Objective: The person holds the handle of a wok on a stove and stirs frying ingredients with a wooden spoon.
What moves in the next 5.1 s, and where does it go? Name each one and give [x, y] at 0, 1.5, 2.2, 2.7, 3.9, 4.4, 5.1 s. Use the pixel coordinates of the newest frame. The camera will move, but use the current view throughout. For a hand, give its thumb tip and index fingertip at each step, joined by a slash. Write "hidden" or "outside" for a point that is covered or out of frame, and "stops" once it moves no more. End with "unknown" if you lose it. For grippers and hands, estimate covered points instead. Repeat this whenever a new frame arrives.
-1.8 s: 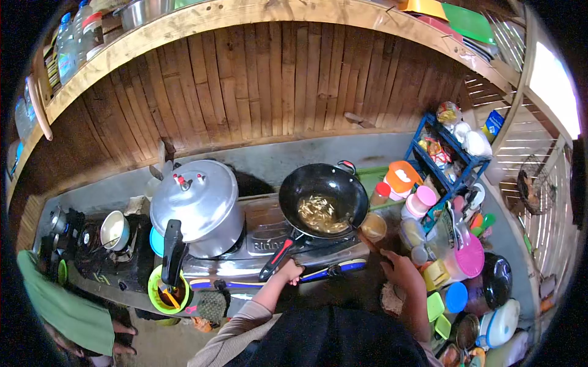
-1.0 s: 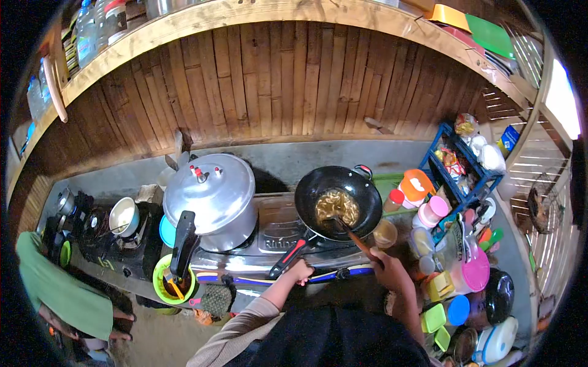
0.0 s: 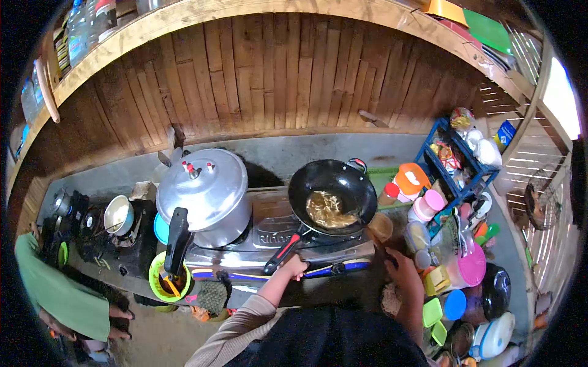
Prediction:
wooden-handled spatula: [375, 239] [357, 213] [376, 240] [356, 235] [364, 227] [359, 220] [357, 217]
right hand: [388, 259]/[390, 247] [367, 230]/[371, 218] [402, 266]/[401, 251] [376, 256]/[374, 242] [376, 247]/[378, 236] [370, 240]/[371, 229] [370, 240]/[372, 230]

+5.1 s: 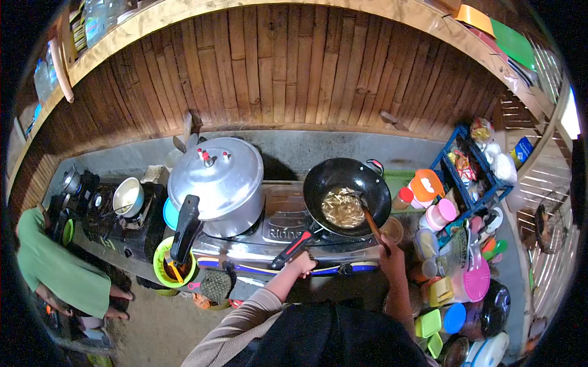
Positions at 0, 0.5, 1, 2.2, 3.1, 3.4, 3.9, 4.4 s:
wooden-handled spatula: [370, 220] [374, 222] [369, 221] [370, 228] [371, 222] [370, 214] [358, 224] [395, 238]
right hand: [382, 245]/[384, 235] [384, 248]/[386, 237] [378, 242]/[381, 232] [379, 251]/[381, 240] [381, 244]/[383, 234] [378, 233]/[381, 223] [371, 245]/[373, 233] [418, 264]/[417, 252]

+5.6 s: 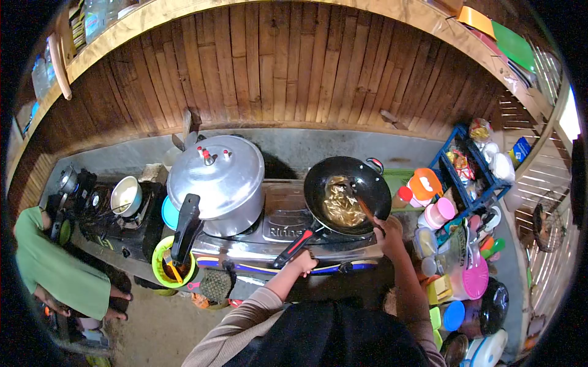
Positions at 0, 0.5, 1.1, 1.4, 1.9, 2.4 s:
wooden-handled spatula: [365, 208] [361, 208] [388, 237] [389, 235] [390, 237] [371, 209]
right hand: [377, 227]/[376, 216] [371, 227]/[371, 216] [408, 256]/[406, 246] [414, 258]/[412, 247] [406, 255]/[405, 245] [384, 227]/[386, 215]

